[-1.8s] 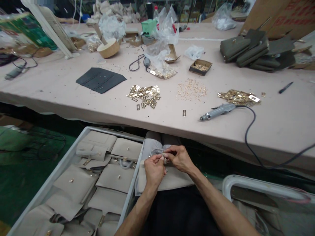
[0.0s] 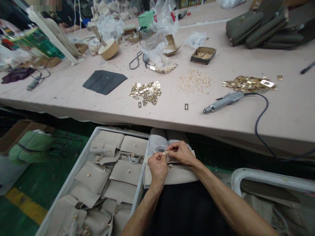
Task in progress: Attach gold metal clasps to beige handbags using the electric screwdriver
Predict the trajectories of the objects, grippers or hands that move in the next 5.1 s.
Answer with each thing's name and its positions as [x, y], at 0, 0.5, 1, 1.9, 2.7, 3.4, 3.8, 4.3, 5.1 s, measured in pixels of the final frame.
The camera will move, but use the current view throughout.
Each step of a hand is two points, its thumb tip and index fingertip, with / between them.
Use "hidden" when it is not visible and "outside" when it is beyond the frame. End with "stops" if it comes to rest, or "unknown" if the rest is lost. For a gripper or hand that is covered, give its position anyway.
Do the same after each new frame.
left hand: [165, 152]/[168, 156] [165, 151]/[167, 155] [165, 152]/[167, 155] [166, 152]/[167, 155] [166, 154]/[166, 157] [170, 158]/[169, 159] [171, 158]/[171, 158] [170, 157]/[170, 157] [168, 156]/[169, 157]

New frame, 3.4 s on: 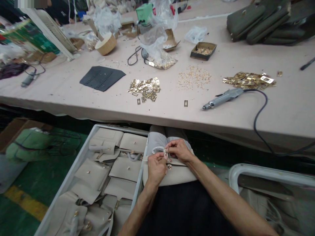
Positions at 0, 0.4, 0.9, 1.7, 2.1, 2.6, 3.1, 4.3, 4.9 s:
beige handbag: [170, 170] [170, 167] [170, 165] [168, 166] stops

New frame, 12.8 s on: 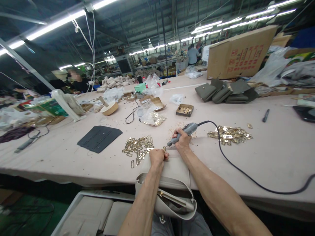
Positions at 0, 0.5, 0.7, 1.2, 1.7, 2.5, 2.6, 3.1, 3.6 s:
grey electric screwdriver: [183, 134] [183, 135] [182, 134] [186, 135] [180, 136] [177, 138] [180, 137] [181, 138] [183, 139]

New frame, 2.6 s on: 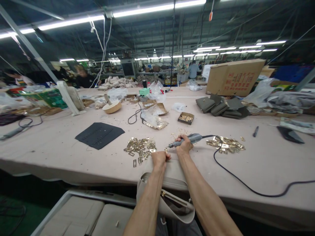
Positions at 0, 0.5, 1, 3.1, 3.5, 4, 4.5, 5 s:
beige handbag: [168, 189] [168, 189] [168, 189] [177, 196] outside outside outside outside
grey electric screwdriver: [185, 140] [186, 142] [187, 143] hidden [209, 155] stops
left hand: [167, 154]/[166, 153] [168, 154]/[166, 153] [168, 154]/[167, 154] [171, 155]/[169, 158] [171, 219]/[166, 217] [174, 234]/outside [183, 230]/[179, 231] outside/[184, 232]

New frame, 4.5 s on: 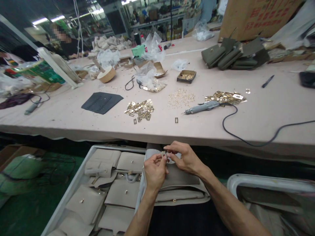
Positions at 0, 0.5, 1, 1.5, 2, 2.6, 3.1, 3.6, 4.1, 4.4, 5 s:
beige handbag: [176, 184] [177, 183] [178, 183] [178, 187] [180, 188] [181, 189] [182, 188] [181, 189] [177, 181] [175, 182] [173, 184]
gold rectangular clasp frame: [176, 120] [176, 120] [176, 120] [176, 120] [176, 120] [176, 120] [176, 120] [176, 120] [176, 120] [175, 119] [183, 118]
left hand: [168, 155]/[167, 157] [170, 158]/[171, 158] [172, 161]/[173, 161] [172, 164]/[174, 169] [173, 164]/[174, 174] [172, 164]/[175, 173] [175, 168]/[174, 168] [172, 165]/[165, 159] [168, 160]/[168, 163] [164, 159]/[165, 161] [162, 159]/[164, 161]
right hand: [170, 154]/[164, 151] [173, 156]/[172, 159] [173, 157]/[173, 160] [171, 163]/[171, 164] [174, 166]/[173, 164] [175, 166]/[174, 164] [175, 160]/[175, 158] [173, 165]/[170, 161] [169, 136]/[170, 138] [176, 120]/[180, 118] [185, 120]/[182, 116]

